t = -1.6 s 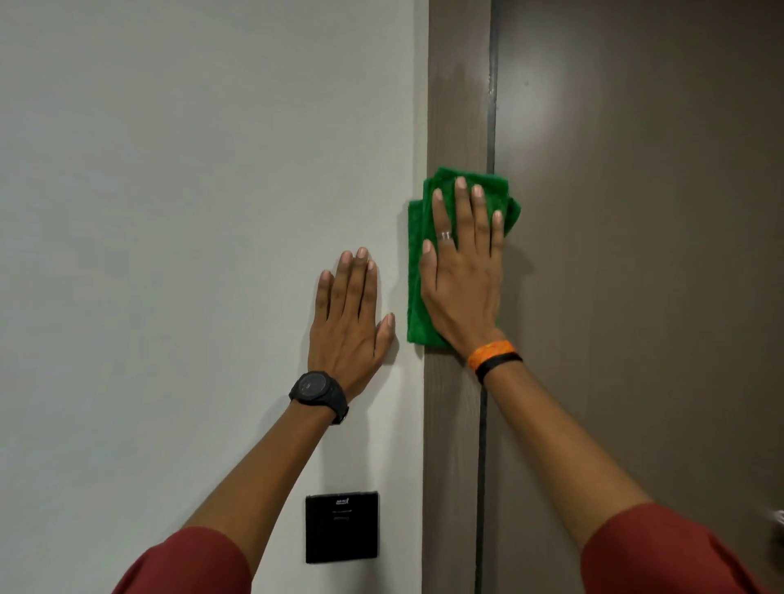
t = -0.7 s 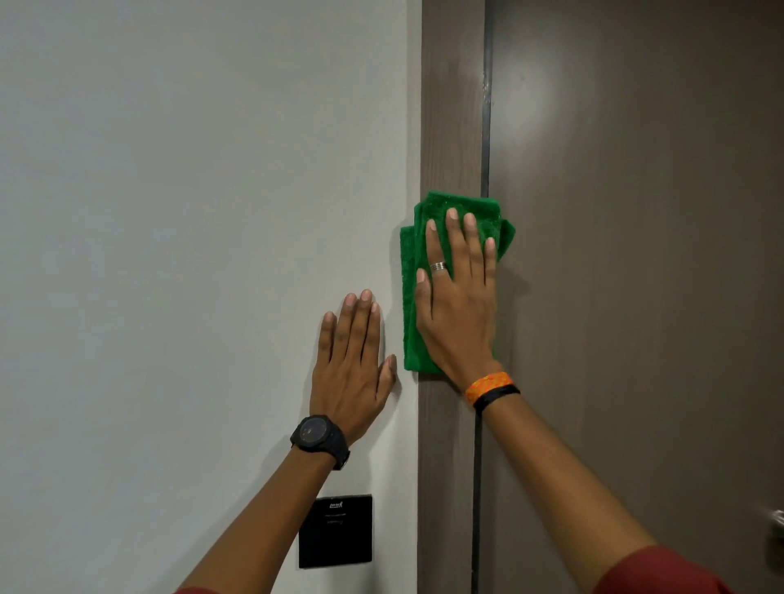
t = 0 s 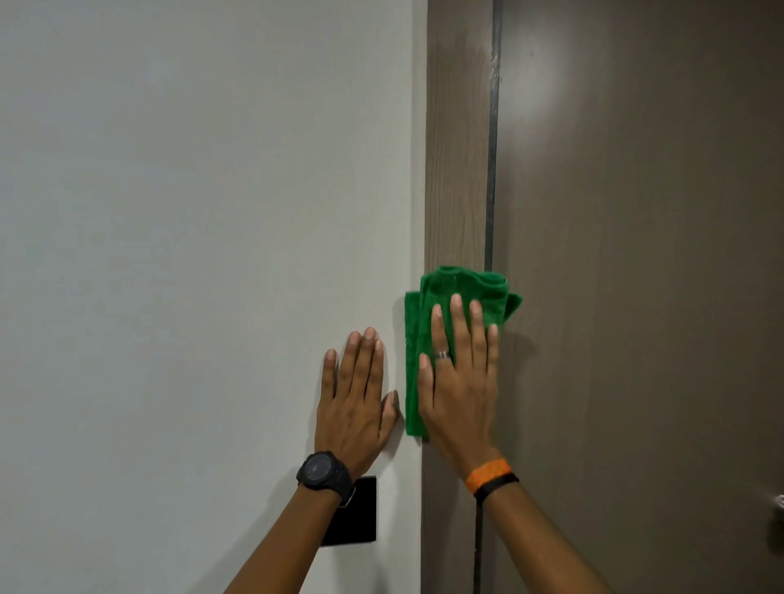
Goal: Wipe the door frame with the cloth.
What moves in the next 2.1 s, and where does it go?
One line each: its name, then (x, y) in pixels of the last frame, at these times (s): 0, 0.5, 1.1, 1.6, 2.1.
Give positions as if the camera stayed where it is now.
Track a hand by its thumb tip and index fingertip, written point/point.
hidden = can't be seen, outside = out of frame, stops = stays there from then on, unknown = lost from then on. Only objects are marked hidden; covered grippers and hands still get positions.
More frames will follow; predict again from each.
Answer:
green cloth: (457, 349) (457, 367) (453, 435) outside outside
left hand: (388, 389)/(372, 338) (385, 407)/(370, 357) (376, 456)/(364, 402) outside/(295, 555) outside
right hand: (432, 351)/(448, 307) (428, 371)/(446, 326) (450, 452)/(440, 409) outside outside

